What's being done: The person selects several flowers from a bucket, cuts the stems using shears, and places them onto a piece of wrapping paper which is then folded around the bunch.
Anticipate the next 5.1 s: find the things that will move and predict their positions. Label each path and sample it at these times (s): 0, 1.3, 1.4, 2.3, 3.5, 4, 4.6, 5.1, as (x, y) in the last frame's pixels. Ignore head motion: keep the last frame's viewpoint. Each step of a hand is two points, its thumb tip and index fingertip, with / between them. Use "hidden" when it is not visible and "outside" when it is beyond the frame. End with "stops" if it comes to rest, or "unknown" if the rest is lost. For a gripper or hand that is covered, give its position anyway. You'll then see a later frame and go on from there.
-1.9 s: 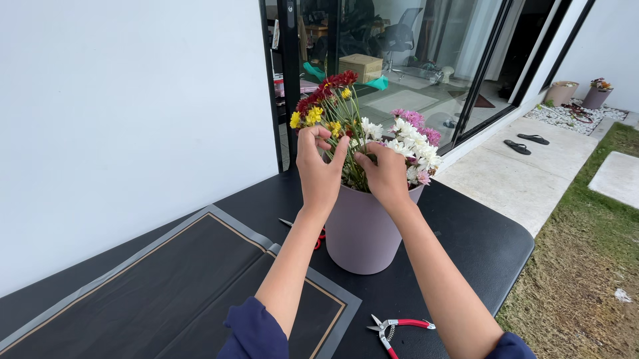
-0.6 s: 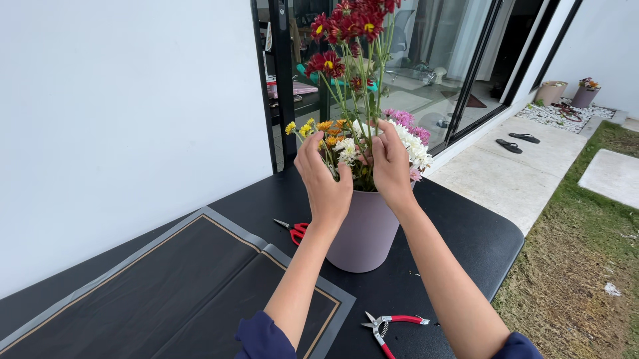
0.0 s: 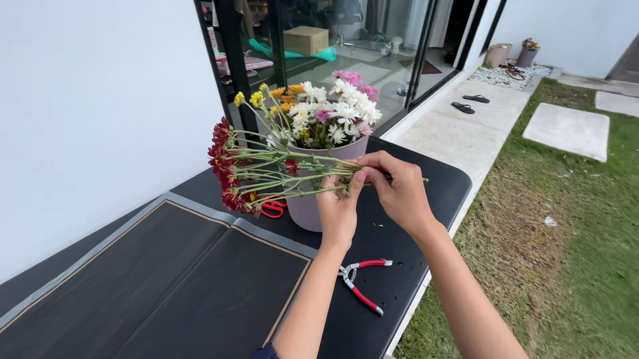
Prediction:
dark red chrysanthemum spray: (285, 168) (492, 284) (494, 286) (496, 290) outside outside (337, 290) (461, 283)
red-handled pruning shears: (355, 276) (355, 276) (355, 276) (355, 276) (355, 276) (349, 286) (492, 320) outside
left hand: (362, 170)/(359, 162) (561, 313)/(554, 307) (564, 314)/(558, 307) (574, 323)/(567, 314) (268, 333)/(261, 320) (225, 353)/(221, 338) (399, 282)/(393, 272) (535, 306)/(528, 298)
right hand: (364, 165)/(357, 164) outside outside outside (349, 301)/(361, 256) (344, 296)/(347, 276) (500, 313)/(482, 306) outside

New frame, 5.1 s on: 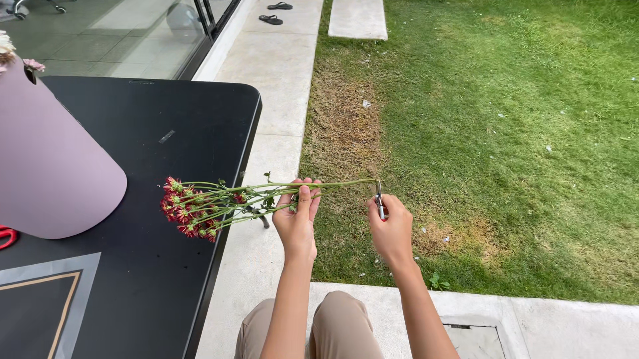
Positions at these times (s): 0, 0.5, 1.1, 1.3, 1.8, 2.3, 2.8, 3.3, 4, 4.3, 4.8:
dark red chrysanthemum spray: (240, 200) (244, 202) (242, 203) (233, 205) (111, 253) outside outside outside outside outside outside
red-handled pruning shears: (380, 206) (381, 207) (384, 212) (377, 222) (284, 210) (155, 252) (131, 282) stops
black wrapping paper with grey border: (35, 314) (35, 314) (35, 314) (35, 314) (35, 314) (35, 314) (35, 314) (35, 314) outside outside outside
left hand: (303, 187)/(302, 182) (308, 189)/(306, 183) (306, 190)/(303, 184) (298, 190)/(296, 185) (188, 214)/(188, 206) outside outside outside outside outside outside
right hand: (369, 202)/(370, 208) (370, 203)/(373, 215) (368, 210)/(372, 213) (361, 218)/(377, 210) (274, 214)/(274, 196) (144, 270)/(139, 243) outside outside outside outside outside

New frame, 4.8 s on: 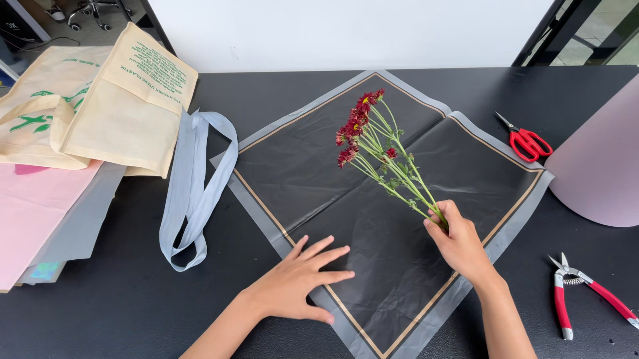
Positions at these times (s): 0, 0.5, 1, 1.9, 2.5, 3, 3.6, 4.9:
dark red chrysanthemum spray: (387, 157) (414, 148) (438, 132) (461, 86) (465, 110) (438, 119) (447, 112) (452, 115)
black wrapping paper with grey border: (379, 194) (371, 186) (370, 168) (367, 157) (369, 157) (366, 153) (375, 148) (372, 163)
left hand: (333, 322)/(354, 276) (350, 251)/(338, 259) (344, 189)/(319, 200) (284, 187)/(276, 193) (283, 183)/(279, 183) (385, 207)/(396, 185) (283, 185)/(266, 146) (264, 175)/(255, 186)
right hand: (429, 223)/(437, 223) (453, 221)/(452, 223) (443, 227)/(481, 208) (476, 160)/(512, 152) (475, 186)/(509, 174) (471, 177)/(490, 173) (481, 167)/(490, 170) (481, 183)/(487, 178)

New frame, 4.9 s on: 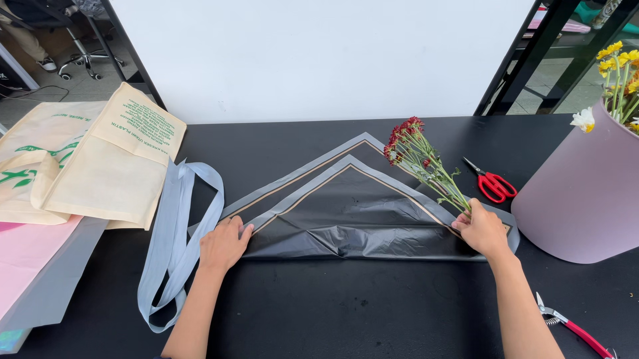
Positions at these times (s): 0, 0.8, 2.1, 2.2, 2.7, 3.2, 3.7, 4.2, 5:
dark red chrysanthemum spray: (424, 165) (414, 189) (384, 158) (360, 149) (331, 158) (325, 166) stops
left hand: (250, 225)/(240, 236) (233, 228)/(227, 242) (357, 264)/(356, 239) (359, 261)/(358, 238) (354, 271)/(352, 243) (353, 270)/(347, 247) (342, 256)/(341, 241) (315, 251)/(304, 229) (358, 262)/(344, 234)
right hand: (457, 226)/(463, 221) (456, 224)/(469, 229) (435, 197)/(445, 194) (405, 200)/(412, 189) (344, 202)/(349, 188) (336, 206)/(343, 193) (361, 207)/(365, 188) (404, 242)/(414, 223) (361, 253)/(366, 230)

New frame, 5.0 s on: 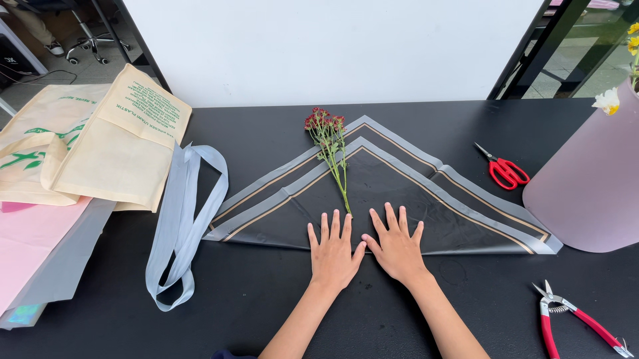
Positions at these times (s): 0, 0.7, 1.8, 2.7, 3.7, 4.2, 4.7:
yellow flower spray: (635, 62) (635, 62) outside (571, 185) (488, 229) (494, 233) (631, 300)
left hand: (362, 245)/(349, 217) (472, 230)/(488, 230) (619, 229)/outside outside (549, 287)/(546, 280) (570, 284)/(568, 276) outside
right hand: (365, 236)/(371, 214) (526, 225)/(513, 215) outside outside (556, 337)/(596, 309) (571, 353)/(605, 325) outside

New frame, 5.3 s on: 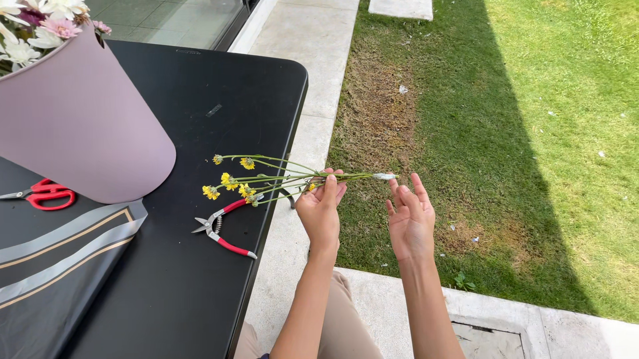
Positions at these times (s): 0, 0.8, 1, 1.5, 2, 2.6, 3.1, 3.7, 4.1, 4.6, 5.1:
yellow flower spray: (285, 177) (309, 176) (309, 175) (211, 207) (54, 299) (162, 227) (295, 182) (304, 184) (305, 184) (307, 183) (248, 195)
red-handled pruning shears: (224, 225) (224, 225) (224, 225) (224, 225) (224, 225) (311, 206) (406, 210) (413, 214) (412, 214) (414, 213) (365, 207)
left hand: (333, 177)/(334, 171) (358, 178)/(358, 172) (358, 178)/(358, 172) (261, 194)/(261, 186) (112, 259)/(114, 250) (213, 206)/(213, 197) (340, 181)/(340, 175) (349, 184)/(349, 178) (350, 185)/(350, 180) (354, 185)/(353, 179) (299, 188)/(300, 181)
right hand: (400, 189)/(413, 176) (422, 190)/(427, 180) (427, 193)/(436, 193) (324, 199)/(329, 175) (221, 261)/(226, 203) (308, 218)/(304, 203) (395, 220)/(390, 211) (403, 225)/(398, 216) (401, 225)/(397, 217) (405, 218)/(402, 225) (350, 209)/(362, 209)

